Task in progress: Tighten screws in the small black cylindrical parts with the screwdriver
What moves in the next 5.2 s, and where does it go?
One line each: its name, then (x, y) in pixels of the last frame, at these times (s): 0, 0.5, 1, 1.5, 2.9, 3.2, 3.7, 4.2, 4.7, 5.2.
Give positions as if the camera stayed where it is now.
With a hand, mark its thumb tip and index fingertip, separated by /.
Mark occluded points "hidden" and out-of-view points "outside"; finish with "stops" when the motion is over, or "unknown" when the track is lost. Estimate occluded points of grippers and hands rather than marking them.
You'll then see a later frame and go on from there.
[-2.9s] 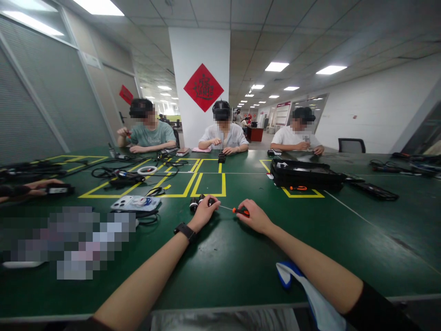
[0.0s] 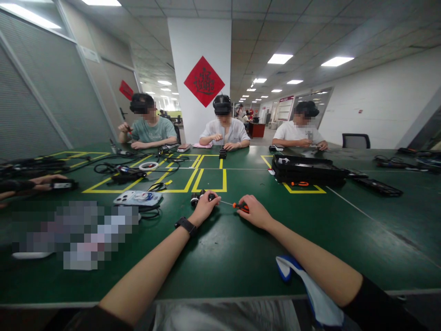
right hand: (240, 211)/(240, 206) (240, 211)/(239, 206) (241, 210)/(239, 206) (235, 197)/(241, 202) (238, 208)/(238, 204) (238, 205)/(237, 207) (239, 205)/(239, 207) (237, 208)/(237, 204) stops

